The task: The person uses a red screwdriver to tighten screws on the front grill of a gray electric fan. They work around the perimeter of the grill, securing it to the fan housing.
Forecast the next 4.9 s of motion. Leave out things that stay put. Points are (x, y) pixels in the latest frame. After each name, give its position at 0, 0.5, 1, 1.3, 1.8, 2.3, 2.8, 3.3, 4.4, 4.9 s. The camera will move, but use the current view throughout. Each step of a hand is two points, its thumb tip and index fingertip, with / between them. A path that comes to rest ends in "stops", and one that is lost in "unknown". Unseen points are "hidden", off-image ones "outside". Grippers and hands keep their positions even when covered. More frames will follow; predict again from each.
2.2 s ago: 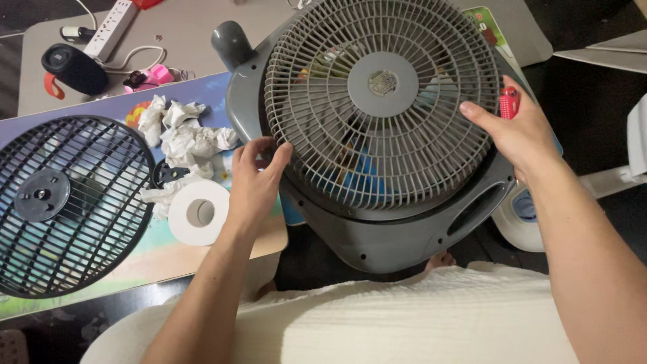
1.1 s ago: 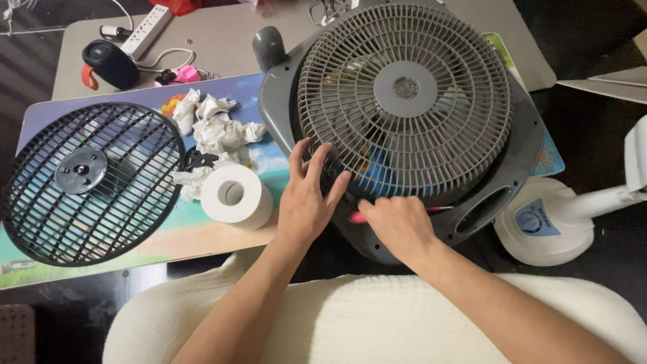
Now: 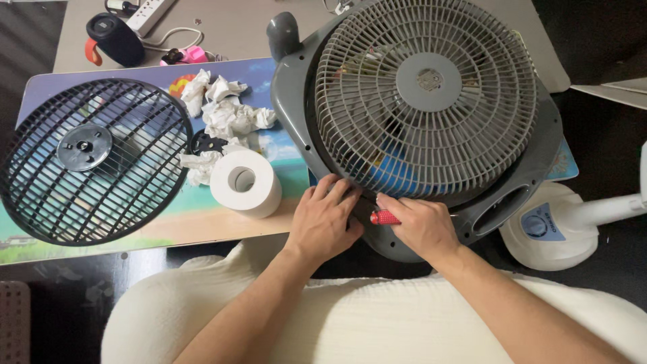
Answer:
left hand: (356, 226)/(358, 190) (339, 190)/(357, 142) (337, 185)/(351, 146) (340, 193)/(353, 146) (353, 220)/(356, 152) (354, 220)/(357, 153) (352, 222)/(357, 152) (361, 227)/(352, 147) stops
right hand: (388, 214)/(381, 198) (385, 218)/(387, 201) (393, 220)/(385, 201) (398, 218)/(383, 202) (413, 218)/(393, 203) (398, 214)/(385, 201) (396, 215)/(383, 199) (391, 209)/(376, 197) (390, 205)/(377, 194) (398, 213)/(384, 197)

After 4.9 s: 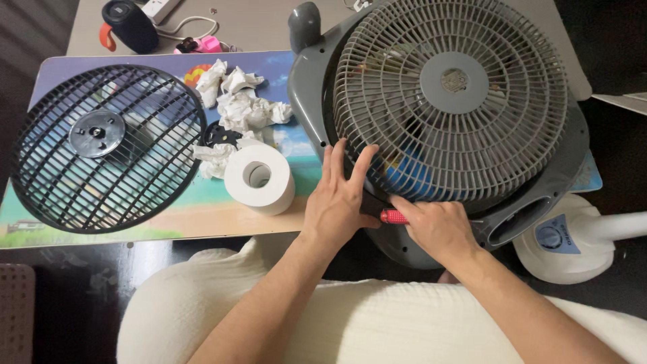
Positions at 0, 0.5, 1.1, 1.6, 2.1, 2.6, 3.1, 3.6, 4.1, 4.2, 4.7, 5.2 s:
red screwdriver: (408, 217) (422, 220) (406, 216) (413, 219) (408, 217) (412, 213) (419, 226) (412, 230) (415, 222) (414, 220) (418, 214) (410, 212)
left hand: (372, 229)/(372, 146) (360, 207)/(367, 143) (367, 208)/(373, 148) (366, 210)/(369, 147) (365, 208)/(368, 147) (366, 210)/(368, 147) (365, 210)/(369, 150) (367, 210)/(371, 149) (367, 211)/(370, 149) (369, 213)/(370, 149) (389, 208)/(369, 152) (380, 223)/(378, 193)
right hand: (409, 215)/(396, 199) (412, 220)/(404, 201) (406, 217)/(393, 200) (415, 219)/(397, 201) (409, 217)/(396, 201) (413, 218)/(398, 203) (420, 220)/(408, 202) (401, 227)/(407, 217) (399, 220)/(405, 207) (399, 218)/(404, 205) (401, 209)/(408, 205) (395, 206)/(405, 213)

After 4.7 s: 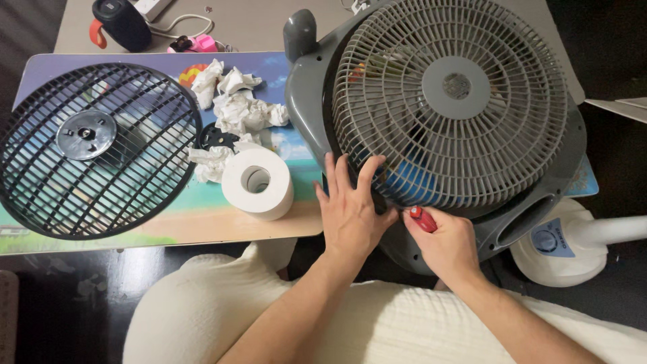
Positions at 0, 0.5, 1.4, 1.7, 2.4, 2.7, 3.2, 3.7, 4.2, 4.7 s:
red screwdriver: (425, 219) (417, 217) (415, 223) (438, 230) (413, 224) (473, 196) (462, 193) (463, 192) (464, 193) (456, 200)
left hand: (396, 213)/(378, 156) (387, 228)/(385, 198) (386, 231)/(361, 167) (390, 233)/(361, 173) (391, 231)/(361, 175) (391, 216)/(382, 200) (397, 207)/(381, 213) (376, 185)/(378, 190) (376, 198)/(374, 192) (378, 203)/(372, 197)
right hand: (407, 214)/(414, 210) (401, 211)/(412, 218) (404, 220)/(411, 208) (429, 226)/(428, 207) (415, 229)/(403, 206) (454, 193)/(451, 167) (451, 196)/(444, 168) (453, 198)/(448, 165) (454, 198)/(449, 165) (439, 206)/(449, 173)

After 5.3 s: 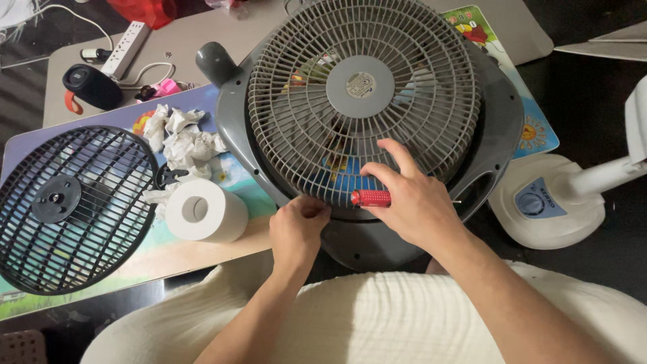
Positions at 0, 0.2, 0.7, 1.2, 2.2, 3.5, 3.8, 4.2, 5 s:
red screwdriver: (382, 199) (381, 199) (380, 197) (380, 199) (379, 199) (374, 201) (375, 199) (374, 199) (399, 192)
left hand: (327, 210)/(322, 206) (326, 212)/(326, 205) (325, 209)/(321, 208) (325, 209)/(305, 203) (327, 209)/(307, 204) (326, 207)/(303, 199) (326, 208)/(304, 202) (326, 209)/(305, 199) (305, 180)/(295, 192)
right hand: (364, 207)/(368, 176) (365, 208)/(367, 175) (360, 205)/(367, 173) (368, 208)/(366, 173) (366, 208)/(365, 173) (368, 215)/(366, 170) (368, 207)/(367, 172) (368, 211)/(367, 174) (375, 198)/(377, 181)

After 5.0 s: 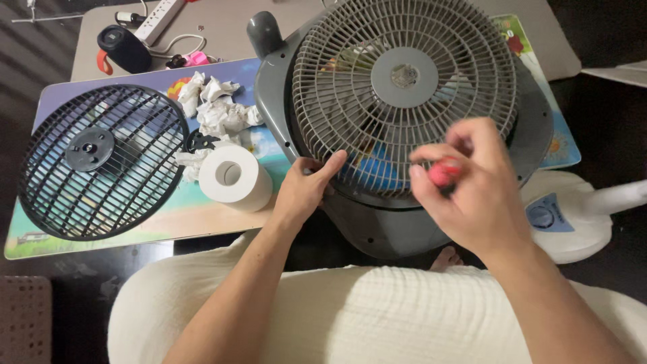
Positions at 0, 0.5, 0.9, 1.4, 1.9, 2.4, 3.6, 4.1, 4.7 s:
red screwdriver: (443, 174) (401, 199) (393, 197) (393, 195) (387, 193) (363, 184) (358, 190) (354, 196) (360, 194)
left hand: (341, 157)/(322, 172) (341, 159)/(320, 169) (340, 160)/(319, 169) (340, 159)/(319, 169) (340, 158)/(319, 170) (339, 158)/(320, 170) (341, 159)/(320, 169) (328, 158)/(321, 169) (330, 177)/(313, 175)
right hand: (418, 178)/(422, 162) (381, 201)/(399, 185) (377, 199)/(392, 184) (376, 197)/(391, 180) (370, 199)/(383, 181) (355, 193)/(350, 172) (360, 199)/(349, 177) (353, 203)/(349, 185) (357, 196)/(365, 183)

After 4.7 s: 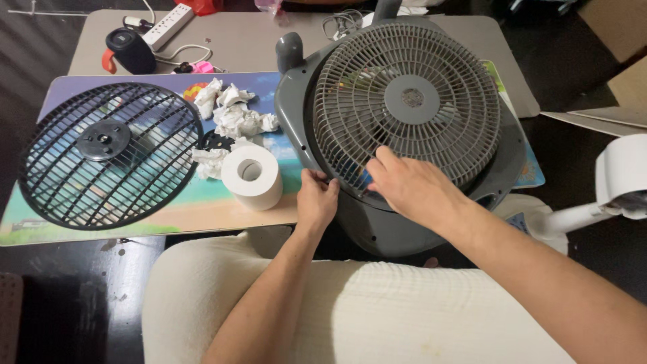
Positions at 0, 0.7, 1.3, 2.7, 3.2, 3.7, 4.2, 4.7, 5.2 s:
red screwdriver: (375, 187) (379, 187) hidden hidden (379, 190) (386, 186) (393, 182) (401, 177) (401, 153)
left hand: (335, 179)/(319, 177) (335, 180)/(319, 178) (335, 179)/(321, 179) (339, 182)/(324, 180) (340, 181)/(324, 179) (340, 182)/(326, 180) (340, 183)/(326, 182) (336, 178)/(309, 189) (358, 182)/(342, 182)
right hand: (374, 188)/(382, 178) (382, 188)/(388, 180) (378, 193)/(389, 178) (382, 187)/(389, 189) (384, 191)/(383, 176) (378, 194)/(380, 190) (377, 197)/(379, 186) (397, 183)/(410, 174) (398, 166)/(405, 138)

